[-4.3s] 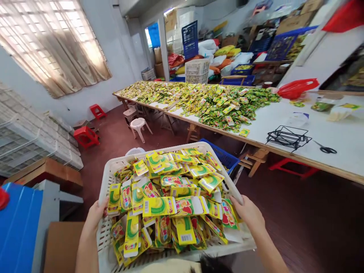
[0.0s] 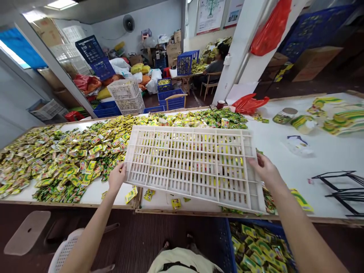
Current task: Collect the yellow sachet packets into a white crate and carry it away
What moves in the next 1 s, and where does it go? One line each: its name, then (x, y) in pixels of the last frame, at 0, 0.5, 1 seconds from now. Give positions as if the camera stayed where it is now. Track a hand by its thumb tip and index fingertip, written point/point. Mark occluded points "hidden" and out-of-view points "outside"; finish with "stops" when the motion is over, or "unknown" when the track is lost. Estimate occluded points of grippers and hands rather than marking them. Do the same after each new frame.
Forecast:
white plastic crate: (191, 165) (188, 158) (182, 144)
left hand: (126, 165)/(126, 163) (124, 156)/(124, 154) (127, 142)/(128, 141)
right hand: (248, 157)/(250, 154) (253, 184)/(247, 180) (240, 155)/(238, 154)

